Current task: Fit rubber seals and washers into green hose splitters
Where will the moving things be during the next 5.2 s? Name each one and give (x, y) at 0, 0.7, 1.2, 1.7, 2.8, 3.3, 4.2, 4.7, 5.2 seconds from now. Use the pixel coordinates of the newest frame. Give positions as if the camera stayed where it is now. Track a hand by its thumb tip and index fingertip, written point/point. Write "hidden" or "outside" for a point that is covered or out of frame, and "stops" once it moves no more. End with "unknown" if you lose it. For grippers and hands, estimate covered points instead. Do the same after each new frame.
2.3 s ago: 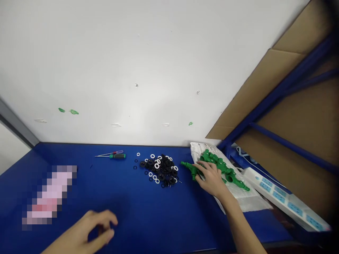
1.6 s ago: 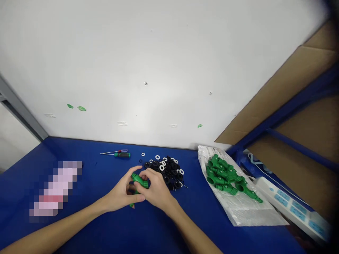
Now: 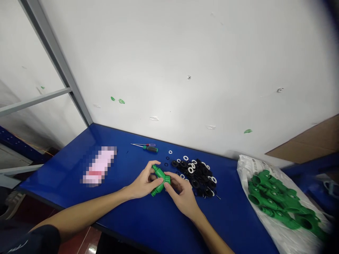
green Y-shaped hose splitter: (160, 179) (160, 178) (161, 178) (161, 178) (166, 178) (162, 178) (149, 173) (151, 175) (151, 175)
large white washer: (185, 158) (185, 158) (185, 158) (185, 158) (185, 158) (185, 158) (186, 158) (187, 158) (161, 173)
left hand: (163, 178)/(161, 165) (163, 178)/(153, 167) (162, 178)/(153, 168) (163, 178)/(153, 169) (110, 172)/(109, 165) (166, 173)/(164, 167) (155, 161)/(156, 160) (157, 162)/(157, 161) (159, 163)/(158, 162)
right hand: (164, 182)/(162, 174) (165, 183)/(162, 175) (164, 183)/(162, 175) (165, 183)/(162, 175) (170, 180)/(167, 173) (165, 183)/(163, 173) (182, 166)/(180, 159) (184, 155)/(184, 150) (162, 177)/(162, 180)

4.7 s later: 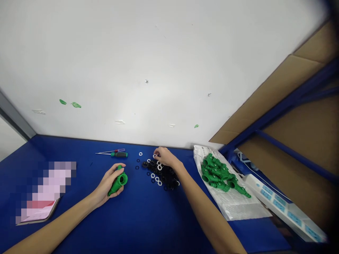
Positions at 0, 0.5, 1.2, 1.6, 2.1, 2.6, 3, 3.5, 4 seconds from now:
green Y-shaped hose splitter: (119, 182) (120, 183) (121, 186) (124, 191) (130, 186) (130, 187) (138, 177) (135, 177) (135, 179)
large white washer: (155, 156) (130, 177) (127, 183) (128, 188) (135, 184) (135, 183) (140, 176) (138, 180) (138, 181)
left hand: (125, 167)/(126, 165) (127, 167)/(126, 167) (128, 170)/(128, 169) (131, 174)/(134, 173) (58, 190)/(26, 182) (82, 181)/(81, 176) (139, 169)/(141, 170) (135, 173)/(137, 169) (135, 174)/(137, 171)
right hand: (153, 153)/(152, 149) (130, 181)/(131, 184) (129, 188)/(126, 188) (126, 197)/(125, 180) (132, 191)/(131, 180) (131, 191)/(130, 180) (137, 181)/(133, 172) (137, 179)/(132, 177) (135, 181)/(132, 179)

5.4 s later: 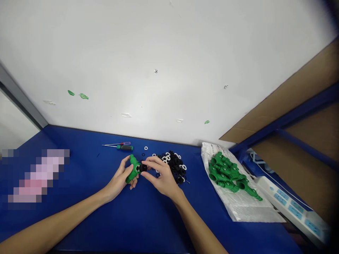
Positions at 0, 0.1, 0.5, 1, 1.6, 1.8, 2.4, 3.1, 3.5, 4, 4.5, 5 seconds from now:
black threaded adapter: (144, 167) (143, 170) (141, 170) (143, 171) (153, 166) (154, 168) (142, 171) (142, 172) (142, 172) (142, 171) (141, 174) (140, 174)
left hand: (135, 163)/(133, 156) (135, 164)/(134, 157) (137, 167)/(135, 160) (139, 170)/(139, 167) (139, 168)/(139, 167) (139, 169)/(140, 167) (139, 169)/(139, 171) (138, 167)/(138, 172) (138, 171)/(138, 169) (138, 168)/(139, 168) stops
right hand: (143, 173)/(139, 163) (143, 174)/(139, 165) (144, 175)/(136, 168) (143, 172)/(140, 162) (148, 168)/(145, 159) (144, 169)/(149, 162) (140, 177)/(136, 167) (140, 176)/(137, 167) (140, 170)/(139, 175) (143, 168)/(140, 171) (139, 176)/(140, 172) (136, 178)/(139, 175)

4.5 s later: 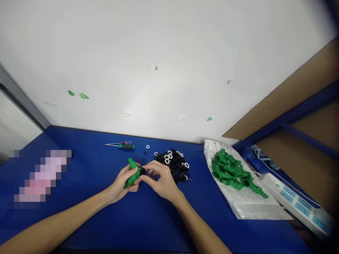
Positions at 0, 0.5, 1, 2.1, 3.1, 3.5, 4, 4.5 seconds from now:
green Y-shaped hose splitter: (135, 173) (133, 172) (133, 172) (133, 176) (132, 171) (135, 173) (139, 182) (138, 182)
black threaded adapter: (142, 172) (142, 172) (141, 173) (144, 181) (140, 171) (143, 174) (148, 181) (146, 181)
large white washer: hidden hidden hidden hidden (163, 159) (152, 172) (150, 181) (148, 180)
left hand: (139, 167)/(141, 168) (138, 166)/(139, 167) (138, 166)/(138, 168) (142, 172)/(140, 177) (137, 163)/(137, 168) (143, 168)/(140, 171) (146, 173)/(148, 179) (145, 173)/(147, 182)
right hand: (141, 175)/(141, 171) (138, 177)/(141, 173) (140, 178)/(139, 172) (140, 176)/(143, 184) (162, 160)/(165, 163) (148, 178)/(153, 178) (146, 191)/(147, 177) (145, 190)/(145, 177)

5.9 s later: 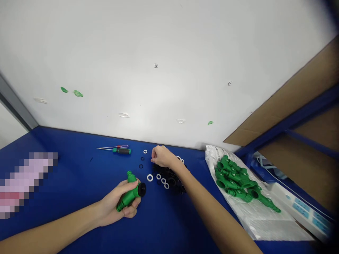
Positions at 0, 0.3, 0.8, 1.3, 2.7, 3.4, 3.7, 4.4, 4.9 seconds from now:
green Y-shaped hose splitter: (132, 191) (130, 189) (129, 190) (130, 192) (129, 194) (132, 195) (132, 192) (125, 187) (126, 186)
black threaded adapter: (142, 189) (140, 185) (139, 187) (140, 192) (139, 197) (142, 200) (143, 196) (139, 187) hidden
small white washer: (154, 158) (148, 168) (142, 185) (142, 192) hidden (142, 200) hidden hidden hidden
left hand: (140, 179)/(137, 189) (137, 176)/(136, 188) (137, 177)/(137, 188) (139, 181)/(139, 191) (138, 184)/(137, 190) (136, 180)/(139, 192) (139, 178)/(142, 185) (129, 165)/(135, 169) (135, 172)/(128, 177)
right hand: (151, 158)/(153, 158) (147, 168)/(149, 169) (144, 185)/(143, 186) (137, 195)/(142, 187) (136, 201)/(143, 192) (151, 162)/(150, 166) (142, 160)/(139, 162) (129, 194)/(129, 184) (143, 167)/(138, 167)

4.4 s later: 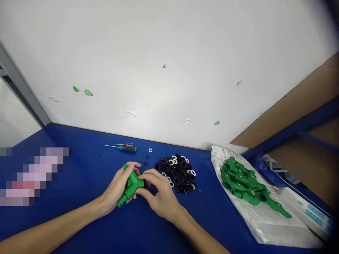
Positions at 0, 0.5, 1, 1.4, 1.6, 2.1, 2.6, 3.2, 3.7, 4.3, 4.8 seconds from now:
green Y-shaped hose splitter: (132, 183) (133, 183) (136, 190) (136, 193) (135, 193) (135, 199) (135, 202) (139, 192) (135, 185) (135, 183) (135, 182)
black rubber O-ring: (146, 164) (145, 163) (141, 167) (139, 171) (139, 172) (140, 175) (141, 179) (139, 173) (129, 169) (130, 166) (130, 165)
black rubber O-ring: (148, 157) (148, 157) (148, 157) (148, 157) (148, 157) (148, 157) (148, 157) (147, 155) (152, 176) (153, 179) (152, 180)
left hand: (136, 162)/(141, 166) (141, 169)/(135, 174) (146, 178)/(140, 184) (146, 182)/(141, 190) (146, 181)/(141, 191) (146, 182)/(146, 192) (148, 186)/(143, 196) (148, 192)/(142, 185) (147, 187)/(136, 179) (147, 182)/(137, 177) (146, 180)/(137, 176)
right hand: (135, 190)/(135, 180) (148, 165)/(143, 165) (140, 166)/(141, 168) (138, 170)/(138, 173) (139, 171)/(139, 176) (141, 181)/(137, 177) (140, 183)/(138, 182) (148, 158)/(144, 158) (153, 174)/(148, 173) (153, 183)/(149, 179) (153, 184)/(149, 178)

